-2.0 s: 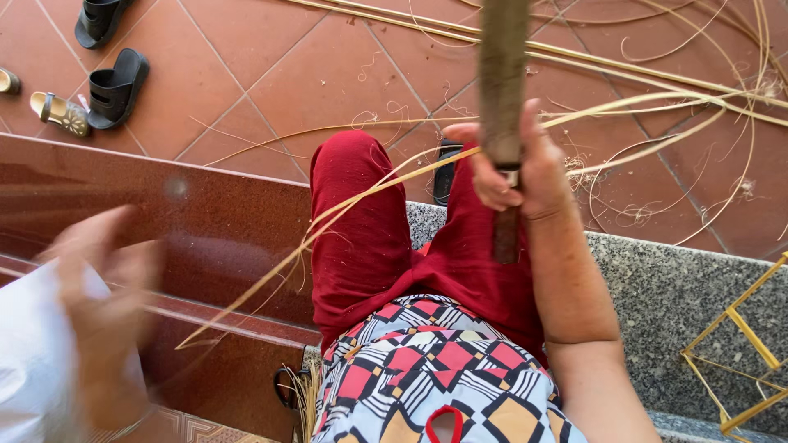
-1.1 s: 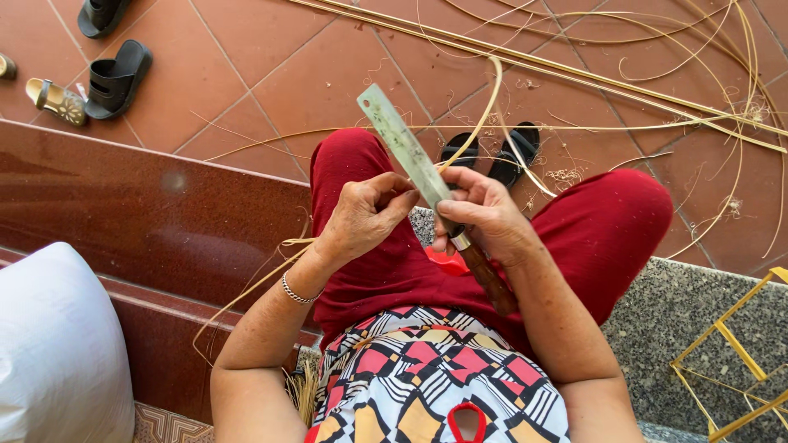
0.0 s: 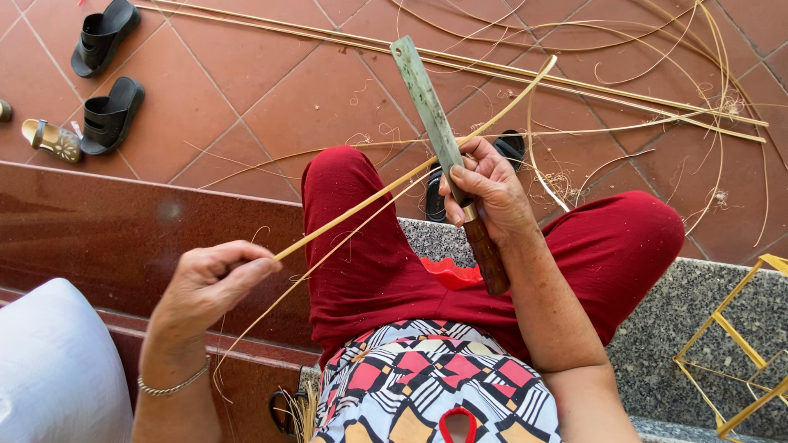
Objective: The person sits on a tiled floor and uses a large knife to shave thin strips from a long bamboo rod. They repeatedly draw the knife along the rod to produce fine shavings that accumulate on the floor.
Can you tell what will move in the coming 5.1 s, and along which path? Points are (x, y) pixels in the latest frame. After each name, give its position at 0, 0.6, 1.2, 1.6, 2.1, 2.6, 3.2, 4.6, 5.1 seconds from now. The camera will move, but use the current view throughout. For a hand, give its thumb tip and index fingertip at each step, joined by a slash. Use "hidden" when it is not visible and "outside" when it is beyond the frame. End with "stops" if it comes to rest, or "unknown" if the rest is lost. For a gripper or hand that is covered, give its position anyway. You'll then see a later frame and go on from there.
large knife with wooden handle: (449, 162) (477, 139) (444, 164) (435, 180) (454, 167) (464, 159) (484, 151) (589, 136) (430, 190)
thin bamboo strip: (369, 201) (314, 203) (341, 189) (330, 193) (368, 197) (332, 204) (305, 199) (287, 167) (402, 181)
left hand: (265, 267)/(275, 265) (131, 293)/(143, 286) (235, 233)/(220, 202) (416, 182)/(416, 176) (339, 212)/(344, 211) (260, 235)/(265, 233) (201, 237)/(207, 233) (297, 166)/(297, 163) (410, 183)/(408, 189)
right hand: (460, 167)/(456, 149) (485, 143)/(484, 128) (447, 163)/(454, 150) (441, 187)/(442, 172) (461, 171)/(463, 157) (471, 165)/(475, 151) (489, 156)/(494, 143) (596, 141)/(594, 119) (438, 194)/(430, 168)

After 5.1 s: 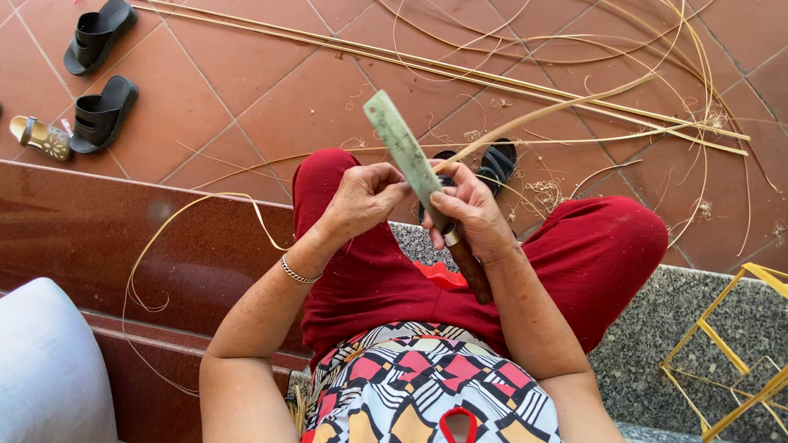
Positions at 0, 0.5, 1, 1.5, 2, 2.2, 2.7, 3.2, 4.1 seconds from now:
large knife with wooden handle: (427, 191) (449, 181) (492, 166) (537, 153) (467, 181) (447, 183) (572, 152) (425, 206) (445, 193)
thin bamboo strip: (400, 182) (404, 195) (369, 213) (336, 211) (374, 171) (418, 184) (398, 163) (447, 178) (475, 165)
left hand: (407, 185)/(405, 191) (395, 201)/(397, 205) (350, 222)/(352, 224) (316, 222)/(318, 221) (364, 179)/(367, 183) (413, 187)/(414, 186) (368, 182)/(368, 179) (406, 199)/(419, 204) (371, 224)/(375, 232)
right hand: (436, 194)/(428, 170) (459, 183)/(456, 174) (500, 168)/(502, 156) (545, 151)/(545, 141) (479, 189)/(465, 158) (458, 187)/(449, 171) (583, 151)/(576, 118) (427, 201)/(421, 187) (453, 190)/(449, 179)

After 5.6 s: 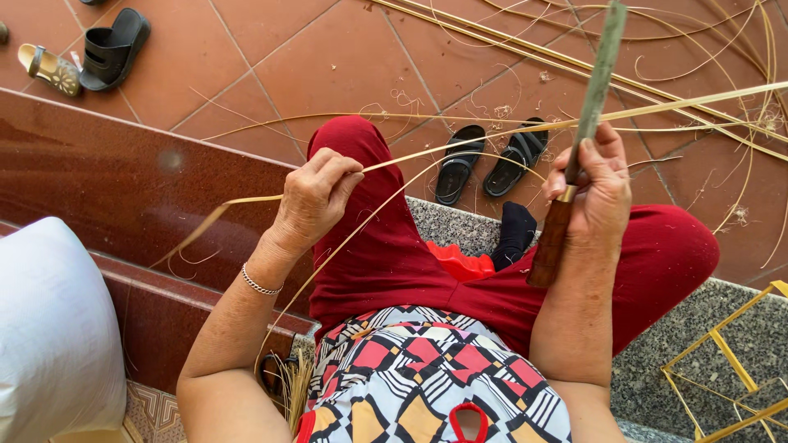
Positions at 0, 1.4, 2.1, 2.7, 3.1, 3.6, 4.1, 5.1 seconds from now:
large knife with wooden handle: (581, 148) (473, 174) (517, 160) (483, 195) (533, 176) (538, 172) (471, 192) (552, 153)
thin bamboo strip: (474, 139) (423, 189) (461, 163) (458, 179) (430, 181) (378, 174) (340, 204) (385, 186)
left hand: (361, 174)/(356, 169) (350, 213)/(355, 227) (319, 189)/(317, 180) (438, 190)/(440, 188) (384, 195)/(391, 195) (316, 191)/(322, 192) (451, 178)/(456, 165) (376, 193)/(382, 190)
right hand: (588, 141)/(591, 120) (478, 167)/(476, 156) (524, 157)/(524, 153) (483, 174)/(480, 167) (543, 156)/(538, 154) (548, 146)/(543, 145) (474, 168)/(471, 163) (564, 148)/(565, 141)

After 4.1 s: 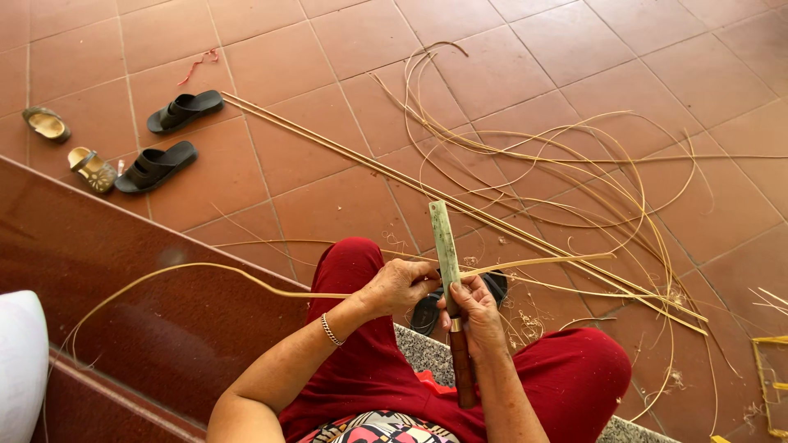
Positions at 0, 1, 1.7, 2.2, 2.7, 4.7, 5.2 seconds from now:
large knife with wooden handle: (452, 298) (514, 276) (480, 287) (492, 281) (482, 304) hidden (599, 328)
thin bamboo strip: (345, 295) (378, 286) (339, 275) (345, 238) hidden (358, 104) (614, 225)
thin bamboo strip: (366, 319) (366, 319) (366, 319) (366, 319) (366, 319) (366, 319) (413, 308)
left hand: (437, 285)/(441, 276) (375, 290)/(381, 288) (399, 265)/(396, 260) (293, 234)/(288, 236) unknown
right hand: (455, 278)/(453, 275) (522, 273)/(522, 269) (487, 286)/(480, 258) (498, 278)/(493, 255) (490, 296)/(480, 273) (640, 223)/(658, 205) (597, 312)/(605, 300)

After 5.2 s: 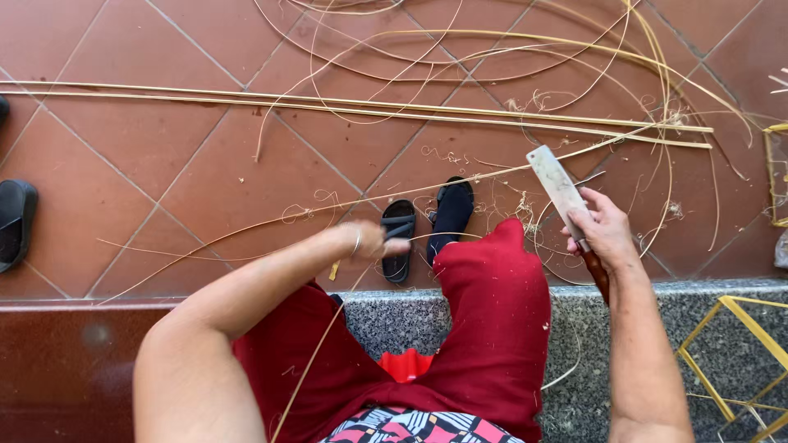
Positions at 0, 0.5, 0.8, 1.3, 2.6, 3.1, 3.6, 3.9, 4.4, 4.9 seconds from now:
large knife with wooden handle: (574, 221) (529, 337) (391, 376) (422, 335) (390, 345) (396, 338) (432, 313) (411, 320) (368, 358) (363, 361)
thin bamboo strip: (363, 273) (377, 258) (389, 347) (355, 366) (415, 317) (420, 314) (395, 319) (368, 350) (379, 338) (379, 337)
left hand: (408, 244)/(378, 248) (355, 288)/(368, 279) (364, 354)/(376, 342) (311, 381)/(321, 376) (296, 398)/(305, 392) (258, 412)/(267, 402) (209, 418)/(219, 410) (238, 390)/(249, 369) (349, 358)/(357, 345) (330, 380)/(335, 375)
right hand: (568, 206)/(578, 181) (541, 308)/(520, 285) (392, 382)/(380, 330) (423, 335)/(409, 293) (394, 347)/(393, 326) (402, 338)/(403, 319) (433, 313)/(437, 294) (412, 322)/(418, 306) (370, 355)/(370, 337) (369, 361)/(368, 343)

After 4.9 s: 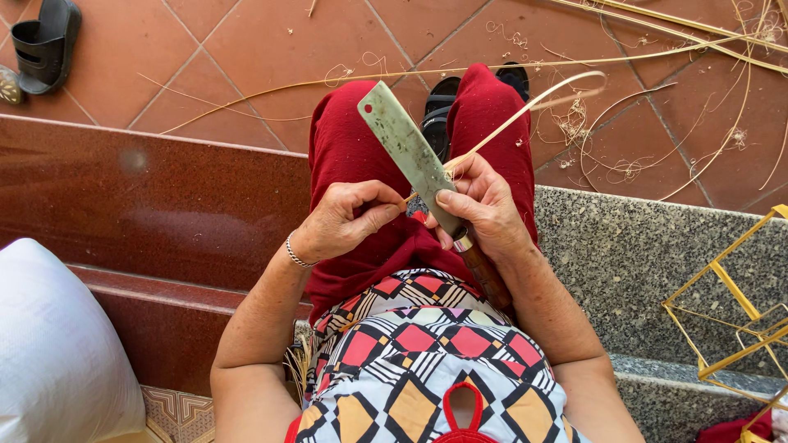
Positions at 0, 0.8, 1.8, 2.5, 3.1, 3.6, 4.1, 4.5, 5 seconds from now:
large knife with wooden handle: (436, 194) (513, 143) (430, 201) (459, 173) (510, 142) (513, 144) (510, 144) (509, 148) (518, 146)
left hand: (396, 210)/(400, 206) (325, 233)/(333, 229) (370, 225)/(381, 223) (330, 238)/(340, 236) (364, 209)/(363, 179) (402, 168)/(391, 169) (360, 127)/(369, 138) (368, 123)/(384, 127) (408, 175)/(407, 171)
right hand: (445, 193)/(445, 176) (518, 147)/(526, 128) (437, 199)/(438, 183) (470, 175)/(473, 158) (518, 143)/(527, 129) (521, 145)/(528, 132) (517, 143)/(525, 131) (517, 147)/(523, 133) (526, 145)/(531, 130)

